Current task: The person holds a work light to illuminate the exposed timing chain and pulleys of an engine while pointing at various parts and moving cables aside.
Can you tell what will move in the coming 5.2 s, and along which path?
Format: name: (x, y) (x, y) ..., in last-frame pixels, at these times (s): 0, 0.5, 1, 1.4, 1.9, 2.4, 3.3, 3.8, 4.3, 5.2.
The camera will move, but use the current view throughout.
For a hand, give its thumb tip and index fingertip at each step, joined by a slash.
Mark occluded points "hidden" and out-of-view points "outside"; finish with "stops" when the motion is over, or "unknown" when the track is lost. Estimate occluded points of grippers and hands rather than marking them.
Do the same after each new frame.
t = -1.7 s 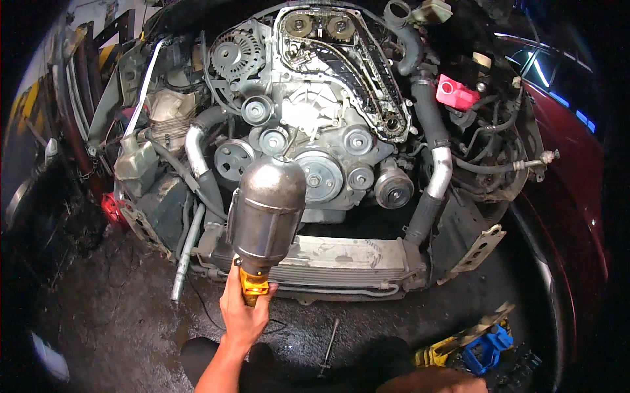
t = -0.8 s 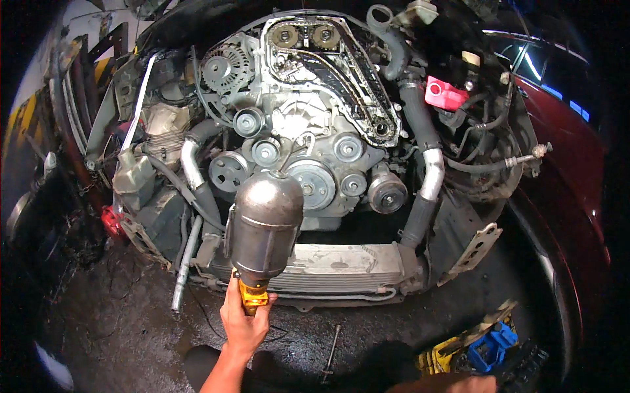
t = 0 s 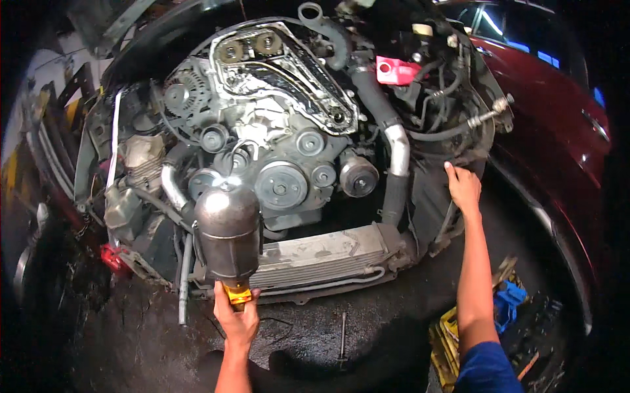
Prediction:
metal work light with yellow handle: (229, 246) (202, 136) (169, 159) (162, 161) (162, 173) (165, 176) (194, 181) (246, 205) (279, 221) (306, 223)
left hand: (251, 291)/(222, 274) (225, 211)/(183, 184) (196, 236)/(153, 209) (190, 238)/(145, 213) (188, 238)/(155, 218) (189, 236)/(162, 220) (208, 248)/(176, 223) (233, 269)/(212, 233) (252, 274)/(239, 235) (277, 277)/(262, 230)

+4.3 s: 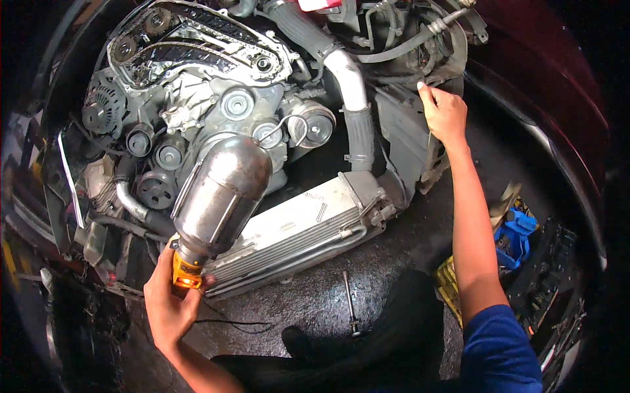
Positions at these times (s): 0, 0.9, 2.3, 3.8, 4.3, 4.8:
metal work light with yellow handle: (217, 211) (247, 204) (244, 198) (234, 201) (232, 202) (226, 201)
left hand: (206, 279)/(177, 242) (231, 276)/(197, 230) (228, 273)/(191, 227) (225, 272)/(188, 229) (221, 271)/(187, 230) (218, 274)/(182, 231)

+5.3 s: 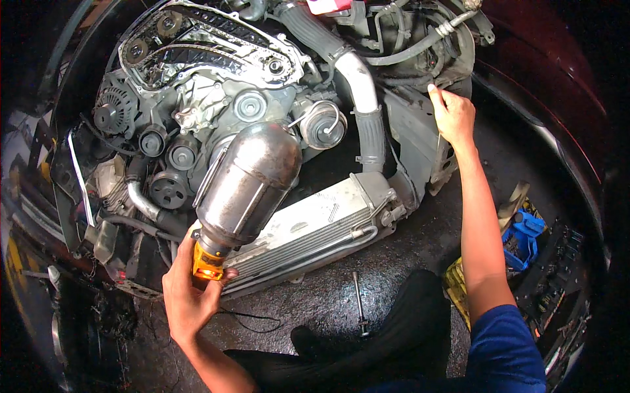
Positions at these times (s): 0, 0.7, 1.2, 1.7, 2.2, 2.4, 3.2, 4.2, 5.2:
metal work light with yellow handle: (241, 200) (240, 200) (240, 200) (240, 201) (240, 200) (239, 201) (239, 200) (219, 195) (111, 219)
left hand: (232, 270)/(196, 228) (232, 271)/(196, 228) (231, 270)/(195, 228) (230, 273)/(194, 229) (231, 271)/(196, 228) (230, 270)/(196, 229) (230, 269)/(195, 228) (214, 267)/(178, 228) (142, 280)/(107, 265)

